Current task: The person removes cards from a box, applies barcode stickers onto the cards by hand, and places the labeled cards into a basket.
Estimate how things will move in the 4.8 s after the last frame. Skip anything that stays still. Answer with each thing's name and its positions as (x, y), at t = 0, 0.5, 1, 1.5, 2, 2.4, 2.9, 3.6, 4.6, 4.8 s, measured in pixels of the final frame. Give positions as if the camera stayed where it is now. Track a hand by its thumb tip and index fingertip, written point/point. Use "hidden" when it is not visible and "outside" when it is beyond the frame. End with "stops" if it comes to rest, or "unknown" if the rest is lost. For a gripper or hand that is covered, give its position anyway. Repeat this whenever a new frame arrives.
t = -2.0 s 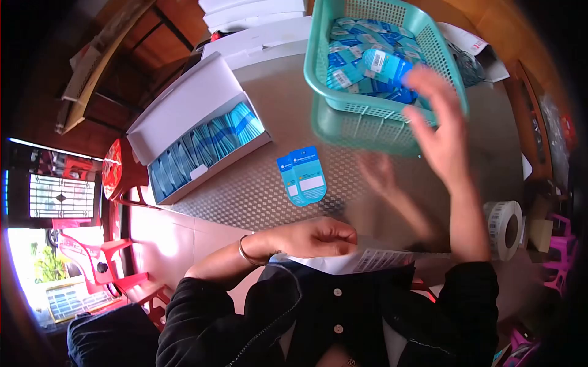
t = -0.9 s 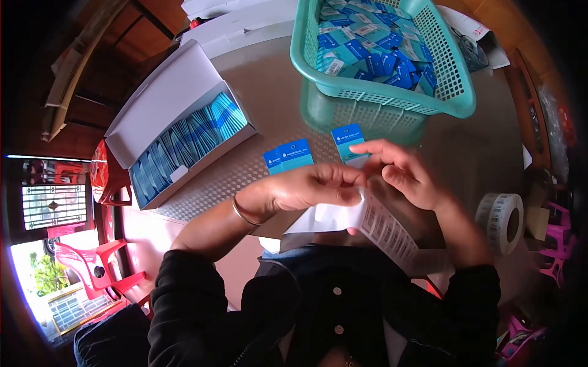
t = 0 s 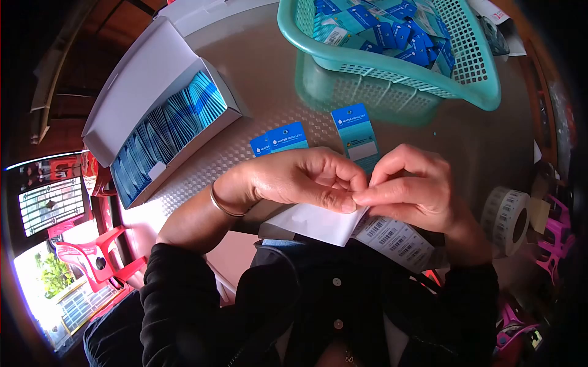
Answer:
white barcode sticker strip: (372, 229) (369, 238) (364, 240) stops
small white barcode sticker: (361, 209) (371, 154) (364, 140) (364, 143) (362, 147) stops
left hand: (356, 212)/(363, 213) (345, 226)/(335, 216) (336, 220)/(334, 206) (334, 219)/(334, 205) (337, 221)/(337, 205) stops
right hand: (366, 213)/(360, 199) (387, 148)/(384, 147) (374, 136)/(371, 138) (369, 142)/(371, 141) (366, 147)/(362, 126) (369, 150)/(364, 132) stops

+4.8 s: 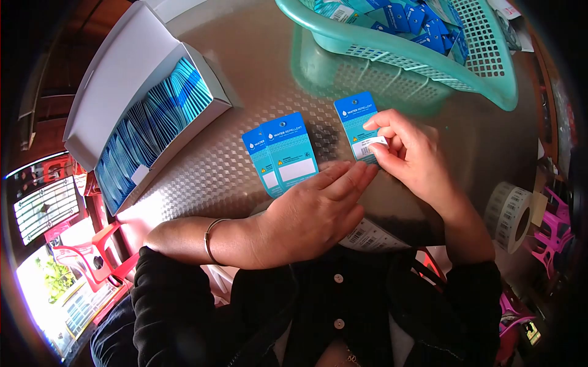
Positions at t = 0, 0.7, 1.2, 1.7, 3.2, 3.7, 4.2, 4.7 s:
blue and teal tag card: (360, 129) (362, 129) (362, 129) (363, 129) (383, 150) (421, 174) (470, 76) hidden
small white barcode sticker: (370, 147) (369, 145) (369, 145) (371, 146) (381, 176) (426, 208) hidden hidden
left hand: (343, 223)/(343, 204) (343, 222)/(342, 204) (343, 222)/(343, 203) (341, 220)/(343, 202) (308, 262)/(299, 255) (277, 232)/(270, 225) outside unknown
right hand: (373, 147)/(373, 127) (375, 147)/(372, 122) (377, 144)/(380, 110) (382, 127)/(384, 96) (380, 157)/(365, 124) (399, 173)/(388, 155) (504, 80)/(500, 65) (503, 81)/(502, 43)

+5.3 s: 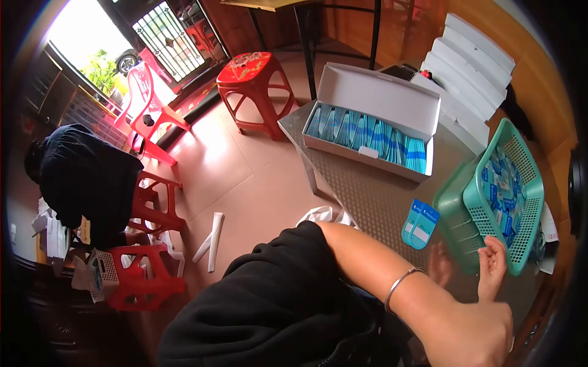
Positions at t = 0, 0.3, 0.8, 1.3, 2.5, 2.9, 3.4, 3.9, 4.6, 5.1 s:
blue and teal tag card: (423, 227) (423, 227) (423, 227) (423, 227) (437, 240) (444, 242) (448, 248) (447, 248) (449, 255) (447, 255)
blue and teal tag card: hidden hidden hidden hidden (429, 226) (429, 232) (433, 239) stops
white barcode sticker strip: (398, 289) (398, 289) (398, 289) (398, 289) (398, 289) (398, 289) (398, 289) (398, 289) (395, 294) (390, 301)
right hand: (482, 253)/(486, 242) (472, 257)/(475, 247) (465, 255)/(468, 243) (451, 255)/(457, 241) (416, 262)/(428, 236) (417, 264)/(429, 237) (428, 261)/(434, 245) (428, 261)/(433, 244) (451, 248)/(456, 238) (454, 246)/(457, 237)

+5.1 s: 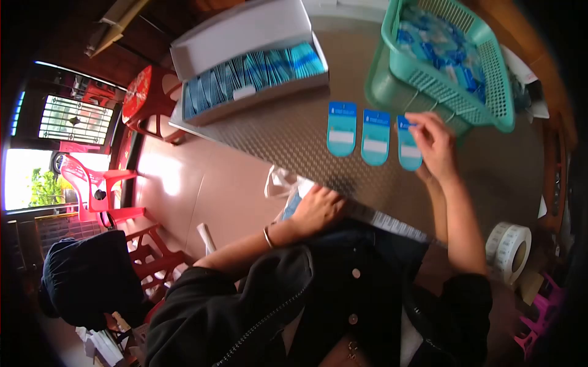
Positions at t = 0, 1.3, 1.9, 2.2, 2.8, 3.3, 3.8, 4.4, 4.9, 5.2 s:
blue and teal tag card: (410, 143) (418, 128) (418, 128) (416, 133) (414, 132) (411, 133) (410, 133) (410, 135) (406, 135) (405, 135)
white barcode sticker strip: (381, 221) (401, 210) (408, 225) stops
small white barcode sticker: hidden hidden (431, 129) (415, 137) (415, 145) (412, 148) stops
left hand: (340, 213)/(340, 202) (391, 170)/(402, 178) (385, 198)/(386, 185) (389, 202)/(385, 193) (387, 203)/(382, 193) (388, 204)/(383, 194) (388, 203)/(384, 193) (388, 203)/(384, 193) (388, 204)/(392, 186) (388, 203)/(393, 184)
right hand: (412, 129)/(409, 117) (401, 195)/(399, 166) (433, 136)/(432, 133) (419, 139)/(420, 139) (418, 152)/(418, 142) (414, 153)/(415, 136) stops

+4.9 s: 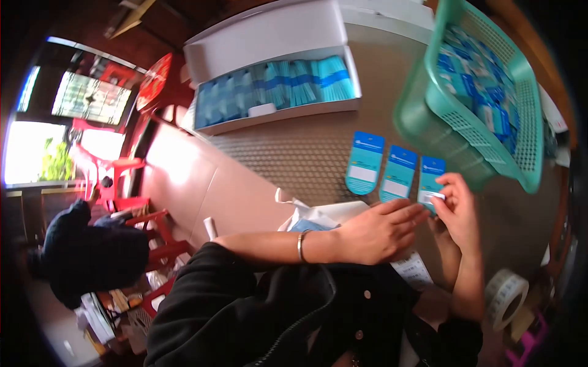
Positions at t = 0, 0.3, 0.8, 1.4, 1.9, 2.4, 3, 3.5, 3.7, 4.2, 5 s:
blue and teal tag card: (431, 183) (430, 182) (433, 183) (429, 184) (429, 186) (430, 188) (430, 188) (430, 188) (430, 188) (430, 188) (440, 204)
small white barcode sticker: (431, 197) (431, 197) (432, 197) (431, 198) (428, 197) (428, 202) (428, 202) (428, 202) (428, 202) (428, 202) (433, 215)
left hand: (398, 248)/(405, 231) (398, 247)/(407, 229) (399, 249)/(402, 234) (402, 248)/(412, 232) (403, 245)/(419, 227) (405, 248)/(414, 235) (406, 250)/(412, 236) (406, 249)/(411, 235) (407, 250)/(411, 236) (402, 253)/(403, 241) (402, 255)/(407, 240)
right hand: (433, 198)/(438, 180) (432, 198)/(437, 181) (431, 199)/(438, 181) (436, 199)/(439, 176) (438, 197)/(446, 165) (461, 178)/(460, 165) (462, 175)/(460, 166) (462, 175)/(460, 166) (461, 177)/(459, 167) (450, 184)/(455, 168) (439, 207)/(445, 178)

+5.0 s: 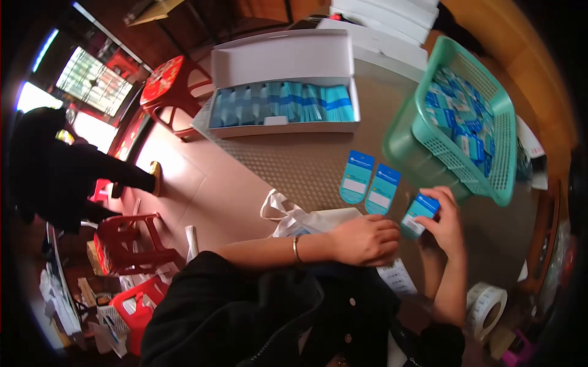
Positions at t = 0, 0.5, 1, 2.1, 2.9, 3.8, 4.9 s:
blue and teal tag card: (420, 216) (501, 162) hidden hidden hidden hidden hidden
blue and teal tag card: (382, 191) (382, 191) (382, 191) (382, 191) (382, 191) (407, 208) (406, 208)
small white barcode sticker: (413, 225) (491, 159) hidden hidden hidden hidden hidden
small white barcode sticker: hidden hidden hidden (383, 280) (418, 227) (409, 209) (409, 211)
left hand: (386, 260)/(390, 245) (387, 261)/(387, 248) (387, 260)/(385, 247) (376, 264)/(379, 270) (364, 264)/(364, 256) (372, 259)/(373, 248) (369, 259)/(375, 246)
right hand: (418, 219)/(424, 193) (516, 177)/(523, 156) (444, 207)/(441, 201) (403, 258)/(405, 232) (420, 237)/(421, 234) (417, 205)/(413, 205) (415, 210)/(413, 209)

